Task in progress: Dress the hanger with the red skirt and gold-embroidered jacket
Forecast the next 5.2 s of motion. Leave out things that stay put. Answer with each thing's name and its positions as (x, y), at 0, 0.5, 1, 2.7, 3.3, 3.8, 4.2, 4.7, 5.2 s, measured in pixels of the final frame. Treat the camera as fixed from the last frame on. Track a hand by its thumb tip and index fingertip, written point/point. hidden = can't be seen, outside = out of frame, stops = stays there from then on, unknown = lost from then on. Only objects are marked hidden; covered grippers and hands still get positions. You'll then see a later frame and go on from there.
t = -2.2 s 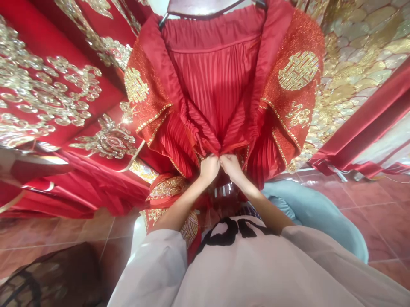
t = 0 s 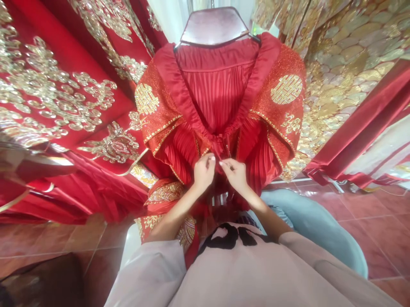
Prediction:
left hand: (215, 157)/(218, 159) (221, 160)/(226, 169) (214, 158)/(217, 159) (171, 152)/(169, 145) (216, 133)/(206, 143) (154, 87)/(150, 87) (213, 116)/(212, 116) (209, 89)/(204, 87) (182, 82)/(176, 84)
right hand: (220, 165)/(218, 168) (219, 148)/(218, 152) (216, 157)/(218, 161) (214, 159)/(219, 162) (239, 131)/(239, 123) (271, 91)/(270, 91) (232, 100)/(231, 104) (230, 79)/(231, 75) (244, 94)/(246, 74)

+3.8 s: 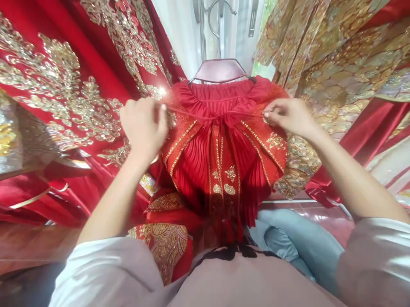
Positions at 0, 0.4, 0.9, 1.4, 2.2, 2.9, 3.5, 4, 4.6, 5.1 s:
left hand: (170, 110)/(166, 109) (216, 133)/(215, 133) (214, 113)/(209, 111) (192, 107)/(187, 108) (217, 110)/(217, 112) (205, 112)/(205, 115) (205, 102)/(200, 111) (206, 111)/(197, 118) (183, 78)/(171, 95) (172, 82)/(169, 103)
right hand: (266, 116)/(266, 116) (233, 121)/(232, 124) (232, 105)/(233, 102) (243, 118)/(244, 103) (216, 109)/(211, 93) (230, 107)/(225, 81) (233, 101)/(232, 91) (234, 103)/(237, 94) (276, 80)/(280, 96) (271, 83)/(275, 87)

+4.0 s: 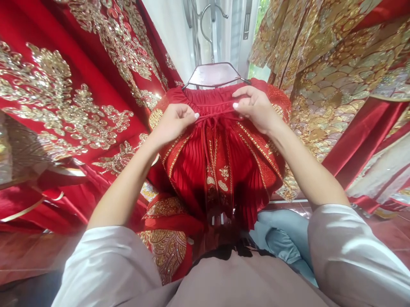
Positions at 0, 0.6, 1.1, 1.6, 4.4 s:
red pleated skirt: (218, 152) (217, 146) (217, 147) (218, 145) (214, 131)
gold-embroidered red jacket: (167, 237) (167, 237) (167, 237) (167, 237) (236, 224)
left hand: (200, 116)/(192, 123) (177, 84)/(165, 101) (166, 89)/(163, 109) (179, 87)/(165, 102) (201, 170)/(202, 170)
right hand: (229, 107)/(232, 99) (270, 84)/(274, 99) (265, 87)/(270, 91) (261, 89)/(258, 91) (294, 218)/(301, 180)

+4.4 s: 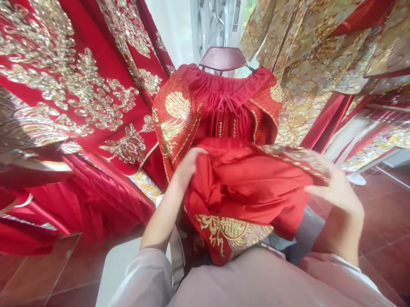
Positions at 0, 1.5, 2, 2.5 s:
red pleated skirt: (221, 115) (225, 137) (224, 138) (226, 141)
gold-embroidered red jacket: (247, 196) hidden (126, 151) (158, 140)
right hand: (294, 179)/(296, 152) (178, 86)/(177, 86) (174, 85)/(177, 86) unknown

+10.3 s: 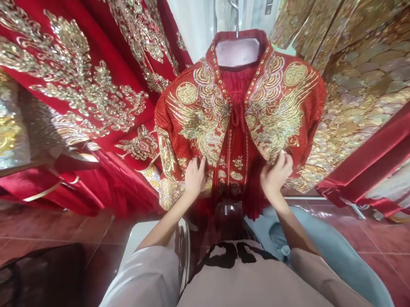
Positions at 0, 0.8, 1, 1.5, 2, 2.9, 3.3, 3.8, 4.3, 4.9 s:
gold-embroidered red jacket: (234, 124) (232, 123) (232, 125) (230, 123) (231, 127) stops
left hand: (206, 173)/(204, 159) (222, 179)/(225, 177) (217, 179)/(216, 179) (214, 183)/(214, 186) (222, 197)/(221, 195) (234, 202)/(233, 198) (232, 200)/(231, 197) (231, 199)/(230, 196) (231, 198)/(227, 194) (231, 199)/(227, 200)
right hand: (264, 166)/(275, 153) (244, 160)/(241, 156) (238, 168)/(237, 161) (266, 194)/(265, 193) (257, 199)/(259, 194) (235, 204)/(239, 203) (233, 203)/(235, 196) (233, 201)/(235, 197) (229, 197)/(234, 196) (229, 196)/(231, 206)

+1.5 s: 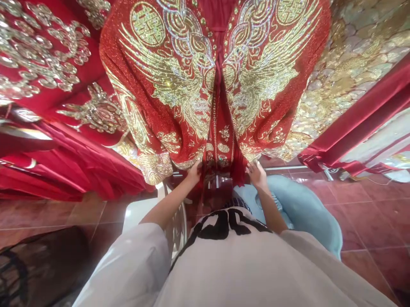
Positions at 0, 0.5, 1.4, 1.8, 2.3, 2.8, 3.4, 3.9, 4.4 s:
left hand: (203, 159)/(204, 162) (211, 171)/(210, 169) (223, 175)/(222, 171) (221, 173)/(220, 170) (220, 172)/(219, 169) (219, 171)/(216, 168) (220, 172)/(216, 174) (218, 172)/(214, 170) (220, 173)/(215, 170)
right hand: (254, 165)/(254, 165) (245, 170)/(248, 166) (224, 176)/(228, 176) (222, 175)/(224, 169) (222, 174)/(224, 170) (218, 170)/(223, 169) (218, 170)/(221, 179) (218, 169)/(220, 171) (219, 172)/(220, 174)

